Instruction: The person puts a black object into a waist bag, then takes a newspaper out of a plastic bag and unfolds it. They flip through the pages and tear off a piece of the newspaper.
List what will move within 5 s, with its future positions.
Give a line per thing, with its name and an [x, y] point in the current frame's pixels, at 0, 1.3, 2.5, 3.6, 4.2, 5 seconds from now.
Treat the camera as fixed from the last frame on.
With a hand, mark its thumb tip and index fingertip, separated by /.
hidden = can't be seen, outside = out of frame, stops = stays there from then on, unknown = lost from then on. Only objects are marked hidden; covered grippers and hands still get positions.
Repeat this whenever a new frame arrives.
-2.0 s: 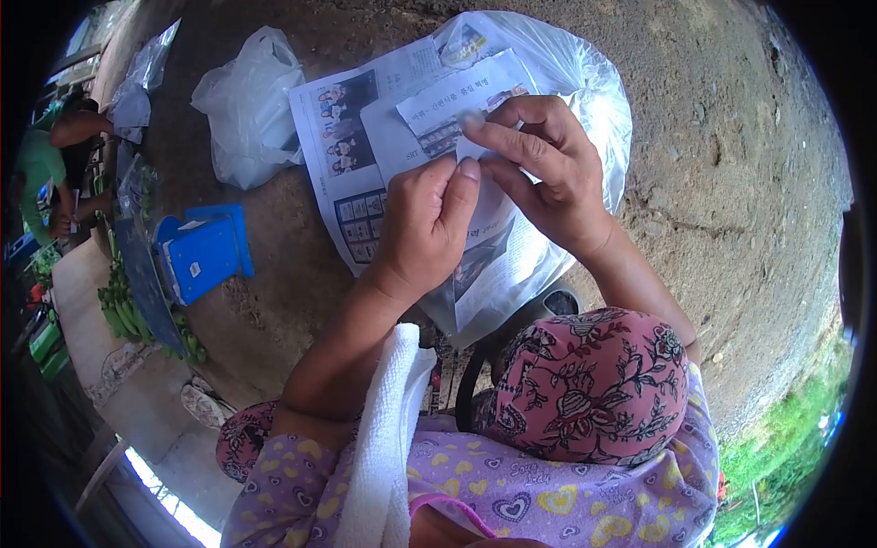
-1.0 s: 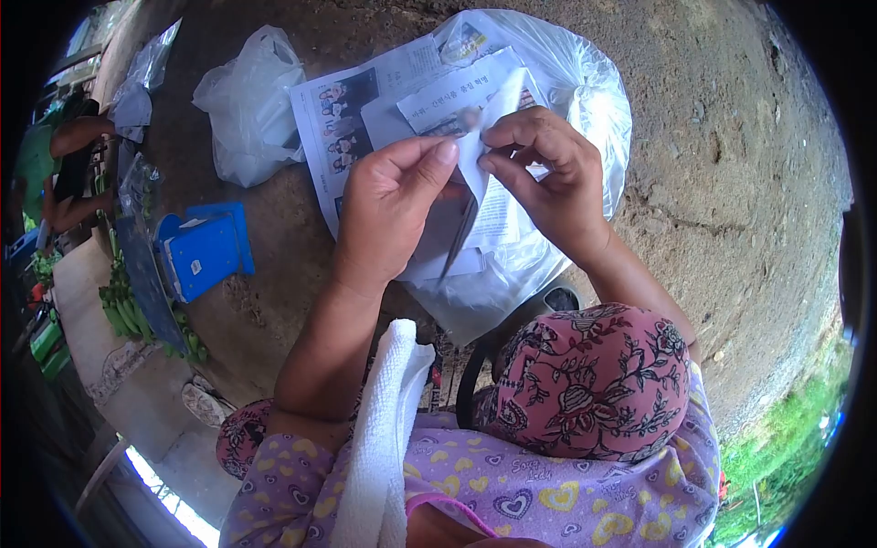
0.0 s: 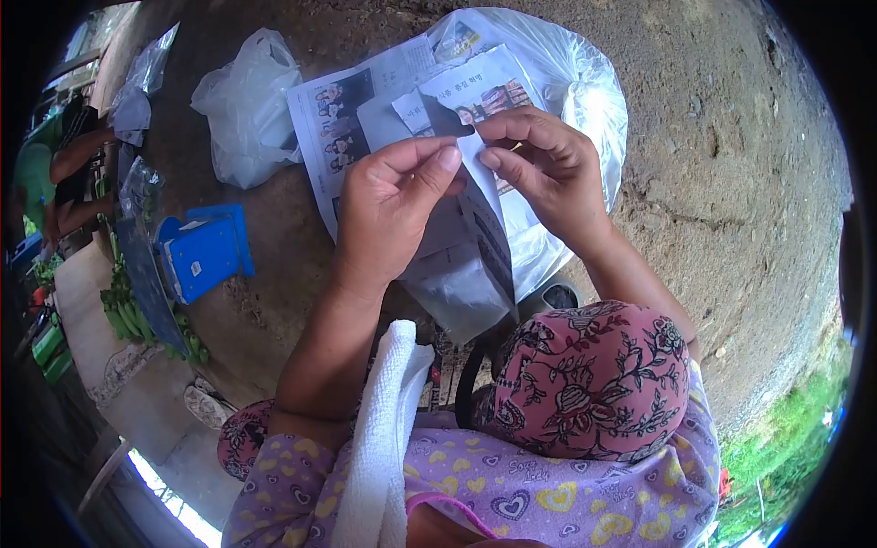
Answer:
torn newspaper piece with text and group photo: [484, 219] [477, 231] [474, 236] [437, 170] [449, 164] [469, 185]
left hand: [452, 153]/[459, 146] [477, 179]/[459, 178] [475, 174]/[471, 166] [345, 125]/[351, 126] [372, 168]/[376, 160] [499, 191]/[457, 97]
right hand: [481, 160]/[479, 134] [493, 160]/[497, 137] [500, 166]/[505, 162] [515, 179]/[507, 173] [542, 146]/[537, 145] [525, 122]/[491, 121]

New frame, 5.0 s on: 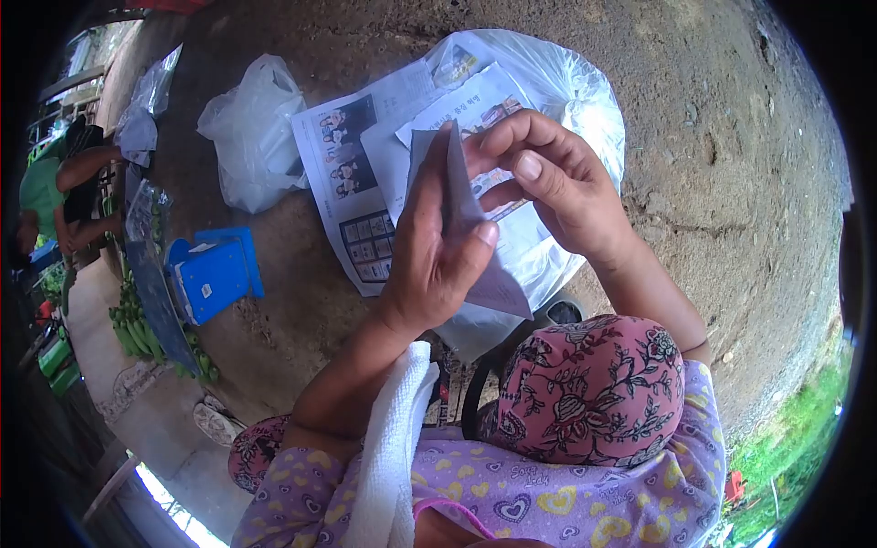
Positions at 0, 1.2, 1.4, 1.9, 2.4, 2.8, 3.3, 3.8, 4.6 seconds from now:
torn newspaper piece with text and group photo: [466, 219] [480, 240] [479, 239] [478, 233] [479, 236] [478, 238] [479, 243] [487, 253] [486, 247]
right hand: [515, 159]/[484, 156] [491, 191]/[483, 190] [493, 193]/[483, 189] [495, 184]/[479, 189] [500, 181]/[484, 189] [489, 200]/[486, 194] [495, 195]/[511, 167] [498, 203]/[504, 177] [491, 210]/[495, 195]

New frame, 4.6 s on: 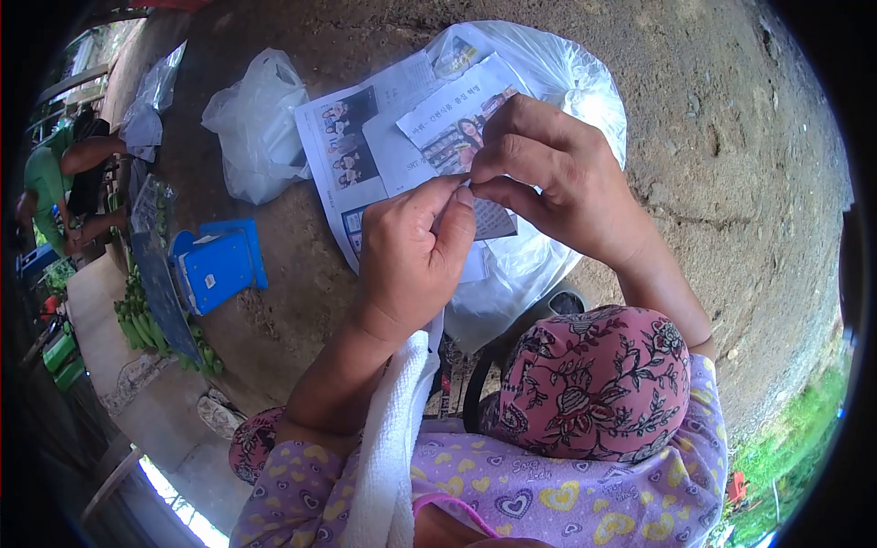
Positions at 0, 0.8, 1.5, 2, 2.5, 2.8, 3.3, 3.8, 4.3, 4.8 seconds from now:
torn newspaper piece with text and group photo: [480, 226] [479, 231] [475, 231] [478, 226] [480, 229] [484, 238] [475, 236] [478, 231] [479, 237] [263, 231]
left hand: [466, 194]/[466, 185] [457, 192]/[460, 190] [455, 198]/[455, 188] [463, 198]/[464, 188] [470, 195]/[464, 193] [481, 205]/[472, 201] [476, 198]/[465, 201] [469, 195]/[463, 192] [465, 209]/[465, 193] [192, 200]/[186, 165]
right hand: [484, 189]/[487, 173] [477, 191]/[481, 172] [472, 191]/[477, 176] [498, 180]/[480, 178] [495, 192]/[481, 185] [501, 197]/[501, 189] [504, 180]/[525, 186] [502, 183]/[515, 175] [489, 197]/[493, 186] [575, 131]/[584, 124]

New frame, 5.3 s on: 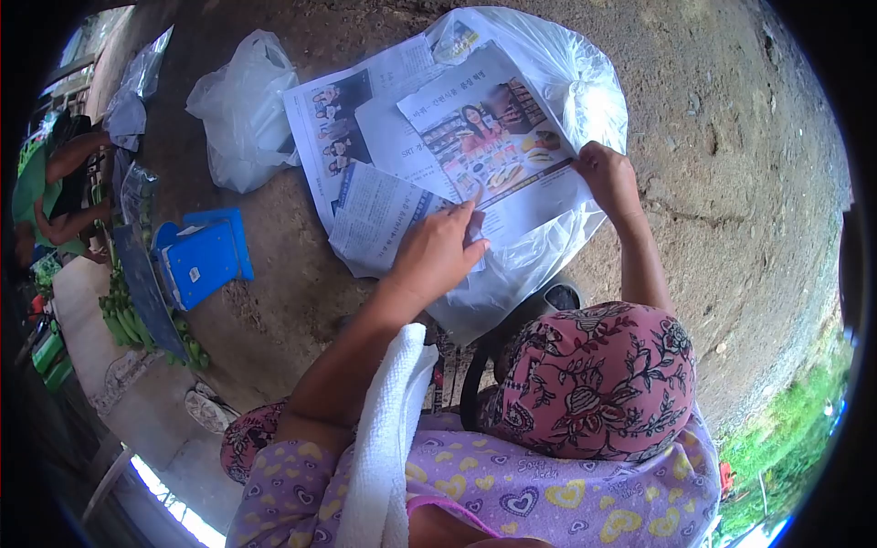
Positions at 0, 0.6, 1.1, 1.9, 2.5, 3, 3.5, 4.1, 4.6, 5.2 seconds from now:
torn newspaper piece with text and group photo: [391, 226] [410, 203] stops
folded newspaper sheet with colorful photo of a woman: [491, 144] [518, 135] [525, 125] [515, 115] [390, 43] hidden hidden hidden [47, 377] [94, 169]
left hand: [486, 243]/[472, 207] [436, 160]/[432, 147] [421, 171]/[411, 157] [472, 168]/[471, 165] [398, 39]/[435, 33] [69, 269]/[72, 147] [117, 295]/[75, 209] [101, 287]/[98, 179] [123, 210]/[150, 174] [126, 165]/[138, 159]
right hand: [576, 163]/[586, 157] [601, 150]/[594, 147] [609, 136]/[619, 119] [510, 177]/[510, 174] [404, 44]/[411, 48] [40, 239]/[98, 167] [79, 277]/[101, 222] [80, 240]/[115, 193] [104, 167]/[131, 143] outside

